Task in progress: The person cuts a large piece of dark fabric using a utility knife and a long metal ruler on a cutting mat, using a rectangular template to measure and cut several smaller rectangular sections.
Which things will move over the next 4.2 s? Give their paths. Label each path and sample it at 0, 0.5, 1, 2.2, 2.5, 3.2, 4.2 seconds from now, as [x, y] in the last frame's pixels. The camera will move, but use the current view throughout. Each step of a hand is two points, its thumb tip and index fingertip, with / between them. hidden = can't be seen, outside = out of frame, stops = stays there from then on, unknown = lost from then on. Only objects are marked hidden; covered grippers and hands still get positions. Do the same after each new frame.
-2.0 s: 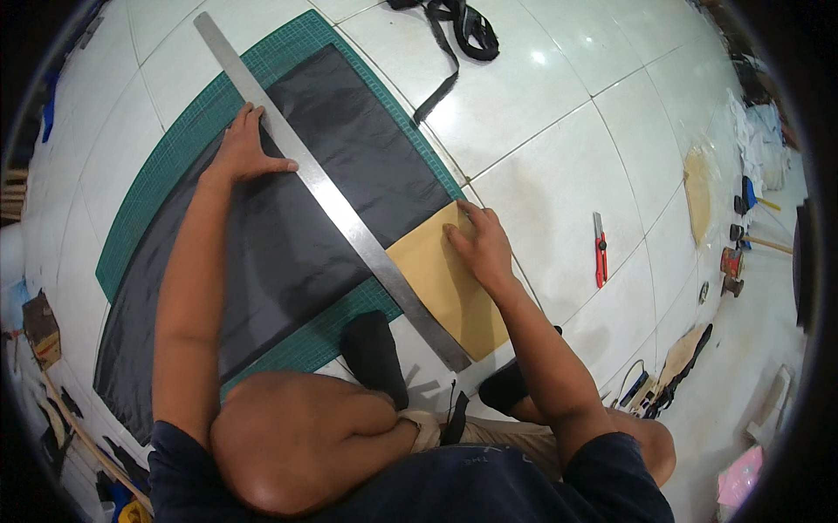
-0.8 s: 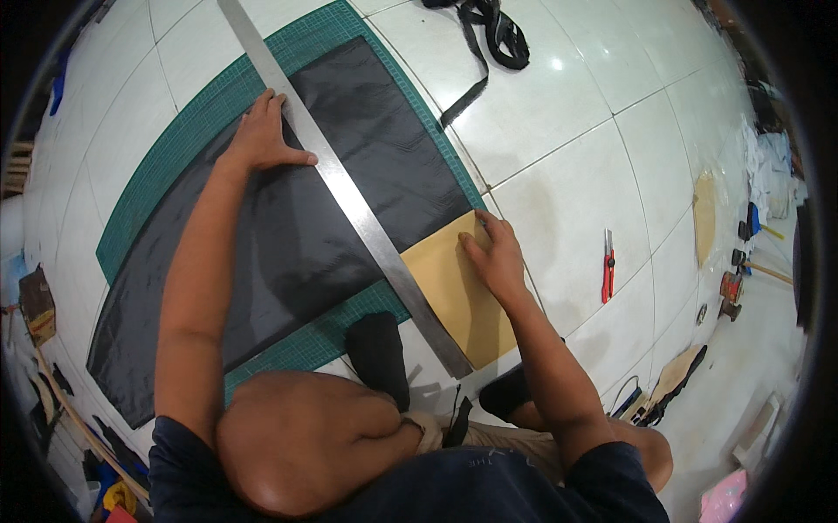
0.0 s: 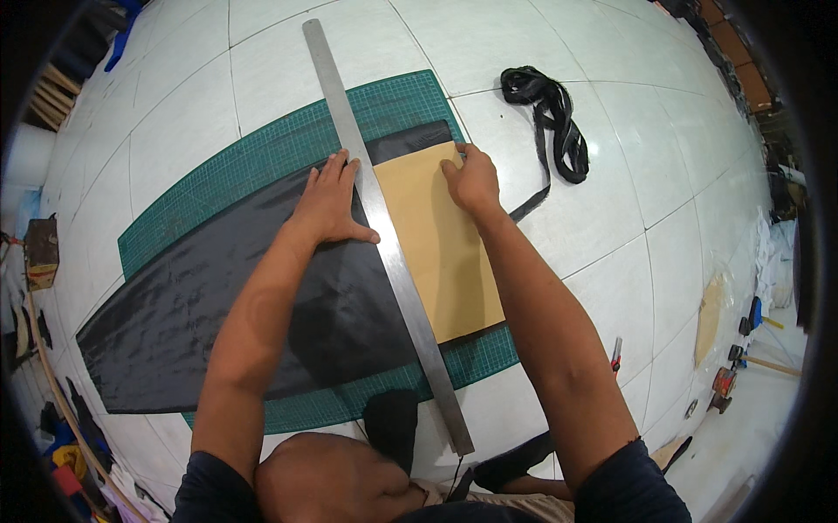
tan rectangular template: [439, 242] [441, 242] [489, 346] [485, 376] [544, 348] stops
red utility knife: [615, 360] [615, 360] [615, 360] [615, 360] [615, 360] [591, 272] [374, 163]
long metal ruler: [388, 241] [388, 241] [391, 258] [387, 262] [392, 249] stops
left hand: [373, 240]/[352, 159] [373, 239]/[353, 159] [370, 235]/[351, 156] [367, 231]/[347, 150] [371, 233]/[352, 153] [385, 255]/[361, 161] [381, 262]/[361, 169]
right hand: [446, 162]/[461, 147] [444, 162]/[460, 147] [501, 294]/[513, 272] [495, 317]/[509, 296] [590, 309]/[609, 301] [584, 283]/[593, 271] [371, 182]/[388, 179]

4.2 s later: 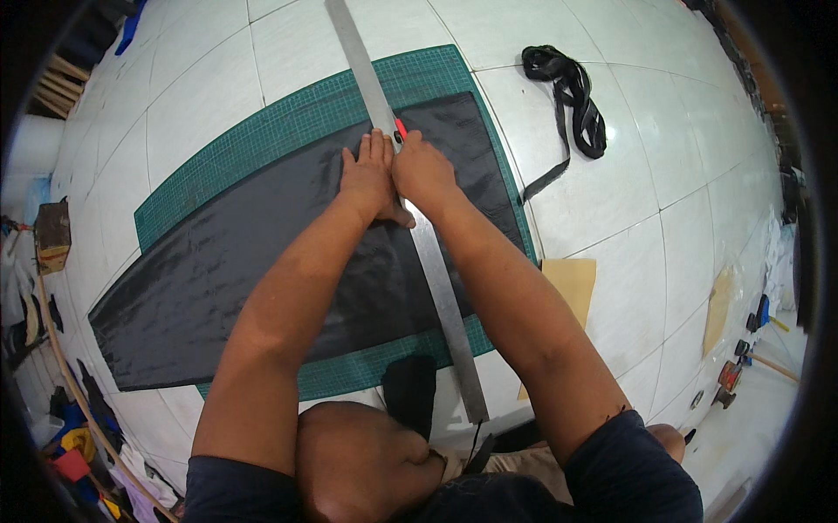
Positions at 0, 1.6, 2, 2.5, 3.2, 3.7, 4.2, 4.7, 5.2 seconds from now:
red utility knife: [401, 131] [530, 323] [520, 315] [496, 287] [403, 136] [412, 165] [482, 365] [457, 312] [453, 318]
long metal ruler: [414, 214] [414, 214] [414, 214] [414, 214] [414, 214] [414, 214] [414, 214] [400, 219] [401, 233]
right hand: [398, 149]/[413, 147] [526, 332]/[511, 333] [509, 327]/[497, 322] [487, 297]/[480, 295] [404, 160]/[417, 156] [420, 196]/[432, 185] [486, 383]/[494, 378] [442, 329]/[460, 322] [435, 339]/[461, 327]

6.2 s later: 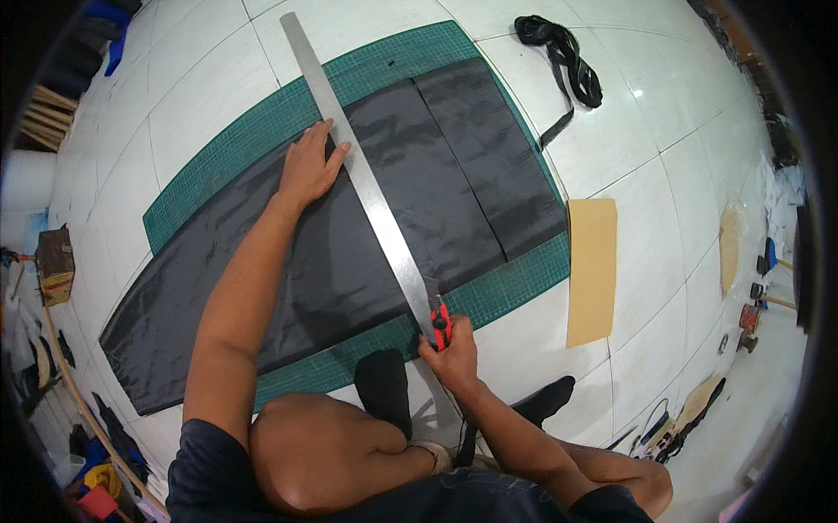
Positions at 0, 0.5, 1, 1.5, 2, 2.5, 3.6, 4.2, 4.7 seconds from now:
tan rectangular template: [592, 272] [592, 272] [593, 279] [627, 291] [455, 167] [419, 180] [419, 179] [499, 314] [487, 326]
red utility knife: [440, 322] [562, 264] [626, 222] [684, 241] [485, 74] [442, 97] [442, 96] [550, 259] [526, 273]
long metal ruler: [375, 209] [372, 226] [382, 215] [381, 210] [381, 206] [380, 201] [377, 204] [391, 226] [386, 224]
left hand: [343, 146]/[326, 121] [353, 183]/[323, 127] [354, 196]/[329, 126] unknown
right hand: [423, 340]/[443, 324] [541, 267]/[553, 268] [596, 223]/[611, 227] [662, 247]/[667, 246] [456, 89]/[466, 90] [420, 111]/[438, 112] [423, 111]/[438, 113] [523, 268]/[526, 261] [504, 279]/[515, 269]

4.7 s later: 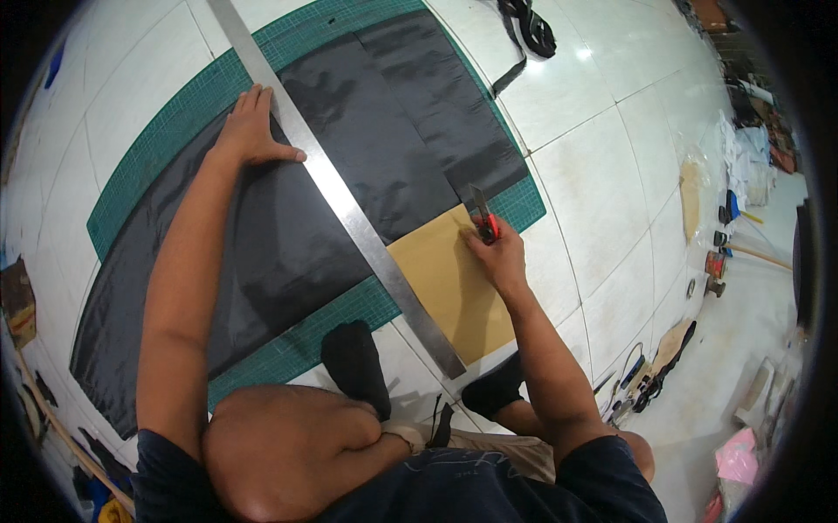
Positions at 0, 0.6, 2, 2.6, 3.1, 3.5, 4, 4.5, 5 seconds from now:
tan rectangular template: [453, 284] [456, 282] [457, 278] [457, 278] [448, 283] [436, 273] [444, 276] stops
red utility knife: [487, 225] [478, 219] [507, 188] [538, 189] [471, 218] [480, 204] [548, 230] [548, 239] [548, 239]
rectangular dark fabric piece: [445, 102] [445, 102] [444, 107] [472, 108] stops
right hand: [466, 233]/[475, 222] [459, 231]/[468, 221] [487, 168]/[493, 182] [522, 171]/[528, 181] [443, 234]/[472, 228] [449, 217]/[474, 215] [538, 226]/[550, 224] [408, 256]/[414, 222] [405, 256]/[409, 223]

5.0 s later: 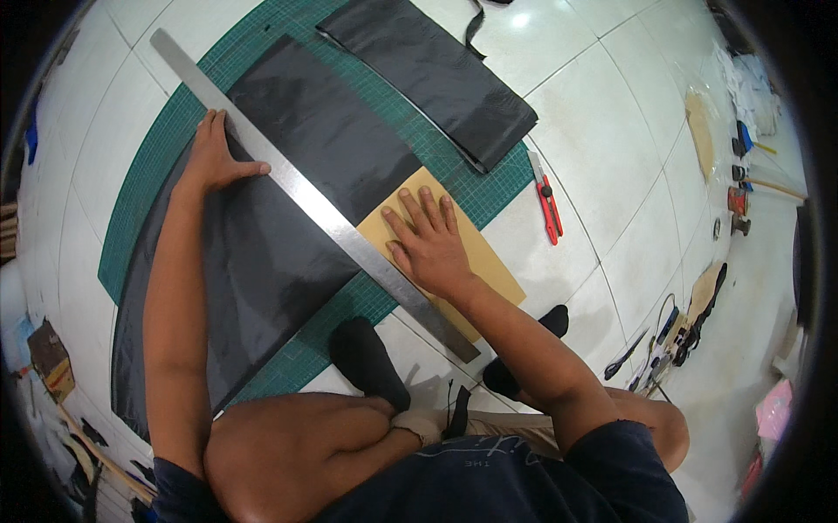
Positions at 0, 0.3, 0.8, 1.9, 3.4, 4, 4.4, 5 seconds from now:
tan rectangular template: [443, 254] [442, 254] [378, 186] [323, 135] [349, 121] stops
red utility knife: [546, 197] [546, 197] [546, 197] [546, 197] [548, 211] [271, 119] [240, 109] [249, 121]
long metal ruler: [310, 200] [308, 201] [297, 183] [280, 166] [291, 175] stops
left hand: [260, 170]/[217, 111] [261, 172]/[216, 113] [268, 175]/[221, 113] [274, 178]/[227, 116] [277, 172]/[231, 117] [285, 181]/[232, 116] unknown
right hand: [391, 245]/[387, 210] [391, 246]/[387, 211] [316, 168]/[312, 131] [263, 113]/[259, 83] [542, 212]/[563, 206] [300, 137]/[308, 123] [261, 130]/[269, 115] [273, 142]/[281, 124]

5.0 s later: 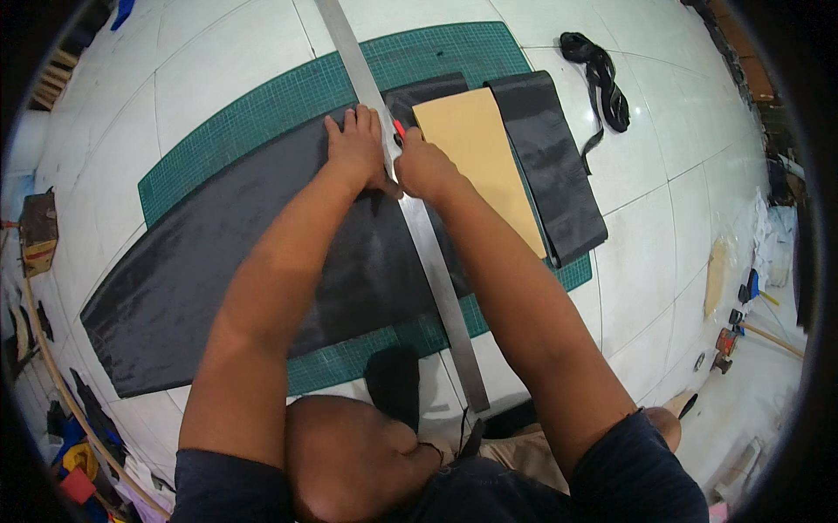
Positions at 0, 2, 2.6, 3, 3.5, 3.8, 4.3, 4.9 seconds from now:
red utility knife: [398, 131] [508, 330] [408, 154] [413, 164] [457, 291] [473, 339] [475, 341] [442, 362]
long metal ruler: [410, 199] [410, 199] [410, 199] [410, 199] [410, 199] [410, 199] [412, 208] [392, 218]
left hand: [393, 199]/[371, 110] [404, 94]/[401, 88] [414, 92]/[404, 86] [412, 95]/[404, 90] [406, 85]/[401, 82] [403, 86]/[394, 75] [407, 90]/[398, 76] [381, 82]/[357, 56]
right hand: [404, 159]/[415, 146] [497, 339]/[503, 334] [414, 183]/[424, 178] [419, 196]/[429, 188] [461, 319]/[471, 312] [478, 363]/[488, 358] [455, 358]/[481, 347] [429, 374]/[445, 357]

